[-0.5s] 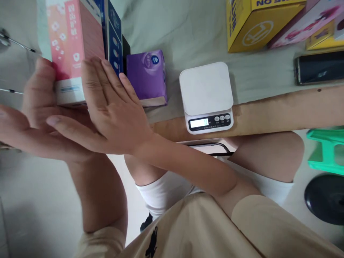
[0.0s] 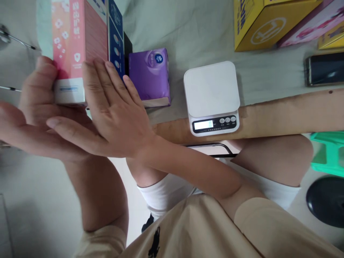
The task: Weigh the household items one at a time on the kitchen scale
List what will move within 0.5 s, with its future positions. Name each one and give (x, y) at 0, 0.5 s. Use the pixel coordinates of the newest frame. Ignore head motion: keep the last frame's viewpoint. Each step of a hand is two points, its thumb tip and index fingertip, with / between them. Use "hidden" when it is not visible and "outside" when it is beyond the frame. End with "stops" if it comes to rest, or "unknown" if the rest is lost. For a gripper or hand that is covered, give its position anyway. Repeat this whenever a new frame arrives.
right hand: (36, 121)/(75, 67) (268, 119)/(262, 139)

